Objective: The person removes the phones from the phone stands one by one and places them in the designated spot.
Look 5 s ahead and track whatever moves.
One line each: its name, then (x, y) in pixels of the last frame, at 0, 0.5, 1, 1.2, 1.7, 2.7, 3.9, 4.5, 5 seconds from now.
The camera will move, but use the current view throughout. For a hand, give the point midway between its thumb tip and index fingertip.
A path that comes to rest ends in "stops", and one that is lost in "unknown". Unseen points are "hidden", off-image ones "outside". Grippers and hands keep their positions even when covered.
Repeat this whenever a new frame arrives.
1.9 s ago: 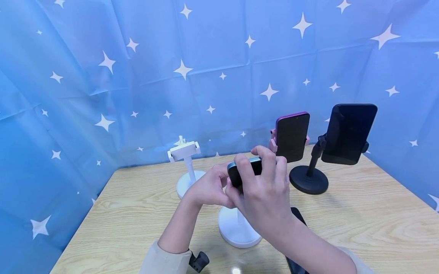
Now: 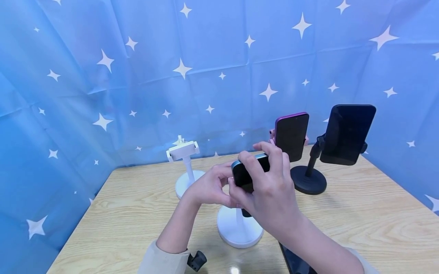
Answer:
phone with light blue edge: (253, 182) (254, 184) (253, 184) (253, 185) (252, 185) (260, 190) (332, 215) (340, 237) (337, 238)
white phone stand: (239, 213) (238, 214) (238, 214) (237, 214) (236, 213) (238, 213) (237, 190) (233, 169) (230, 163)
left hand: (243, 197) (249, 198) (251, 196) (251, 195) (250, 192) (258, 186) (251, 164) (247, 143) (244, 136)
right hand: (242, 169) (242, 171) (241, 171) (241, 171) (240, 171) (246, 171) (318, 185) (321, 207) (316, 212)

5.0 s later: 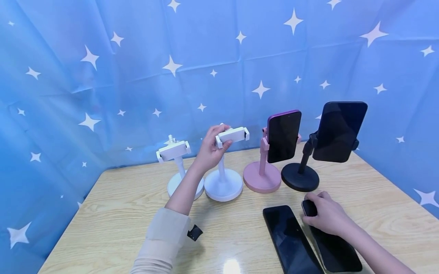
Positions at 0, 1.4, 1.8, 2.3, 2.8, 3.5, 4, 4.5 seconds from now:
left hand: (237, 135) (235, 140) (234, 140) (234, 139) (233, 139) (231, 140) (229, 150) (256, 155)
right hand: (309, 209) (305, 212) (303, 215) (303, 214) (303, 214) (304, 214) (300, 196) (302, 156)

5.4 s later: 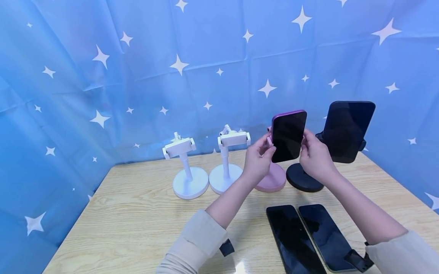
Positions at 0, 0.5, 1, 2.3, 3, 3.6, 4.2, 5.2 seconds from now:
purple phone: (288, 136) (291, 142) (286, 146) (256, 174) (255, 189) (254, 190) (251, 191) (245, 189)
pink phone stand: (270, 163) (271, 165) (273, 171) (244, 204) (242, 213) (241, 213) stops
left hand: (279, 140) (281, 146) (275, 150) (244, 177) (243, 193) (244, 198) (257, 189) (250, 196)
right hand: (307, 139) (309, 148) (307, 153) (278, 178) (275, 191) (274, 191) (234, 190) (240, 173)

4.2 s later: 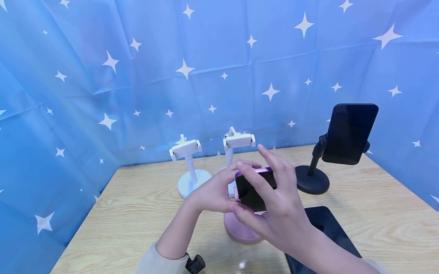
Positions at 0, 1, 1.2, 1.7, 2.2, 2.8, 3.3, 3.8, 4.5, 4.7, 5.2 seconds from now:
purple phone: (258, 190) (252, 187) (252, 186) (252, 187) (254, 188) (255, 190) (255, 191) (257, 192) (260, 196) (261, 197) (268, 207)
left hand: (262, 188) (256, 195) (256, 196) (257, 191) (256, 199) (257, 197) (258, 199) (259, 199) (257, 194) (260, 195) (263, 187)
right hand: (241, 186) (246, 171) (246, 171) (245, 173) (246, 175) (244, 177) (243, 177) (247, 176) unknown

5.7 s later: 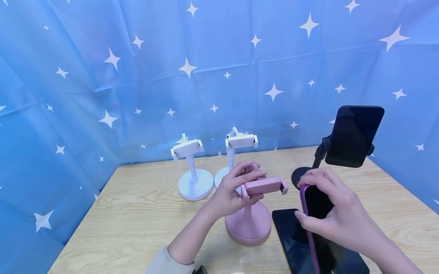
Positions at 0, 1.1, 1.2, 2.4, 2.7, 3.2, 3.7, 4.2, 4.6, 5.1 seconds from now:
purple phone: (321, 230) (381, 247) (381, 247) (376, 243) (374, 242) (371, 240) stops
pink phone stand: (248, 208) (269, 185) (270, 183) (273, 165) stops
left hand: (268, 185) (298, 155) (301, 153) (298, 143) (295, 143) (292, 143) unknown
right hand: (300, 200) (355, 220) (354, 221) (350, 218) (349, 218) (346, 217) (345, 215) (344, 214) stops

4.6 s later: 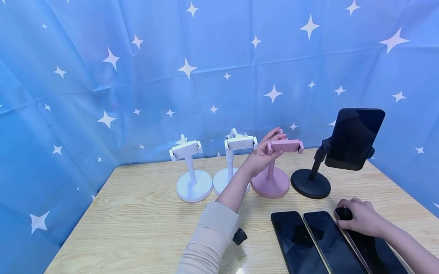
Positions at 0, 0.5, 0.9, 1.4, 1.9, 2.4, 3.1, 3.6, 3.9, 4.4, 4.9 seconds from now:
large black phone: (355, 139) (355, 139) (355, 139) (355, 139) (355, 139) (355, 139) (356, 139) (357, 143) (354, 143) (359, 141) (348, 151)
black phone stand: (316, 167) (316, 167) (316, 167) (316, 167) (316, 167) (316, 167) (319, 168) (321, 170) (321, 172) (325, 175) (311, 187)
left hand: (290, 144) (290, 144) (290, 144) (288, 143) (284, 150) (310, 179) (333, 145) (337, 146) (336, 148) (339, 149) (326, 160)
right hand: (342, 216) (342, 215) (342, 215) (340, 216) (343, 213) (355, 183) (373, 148) (371, 153) (372, 154) (377, 150) (366, 160)

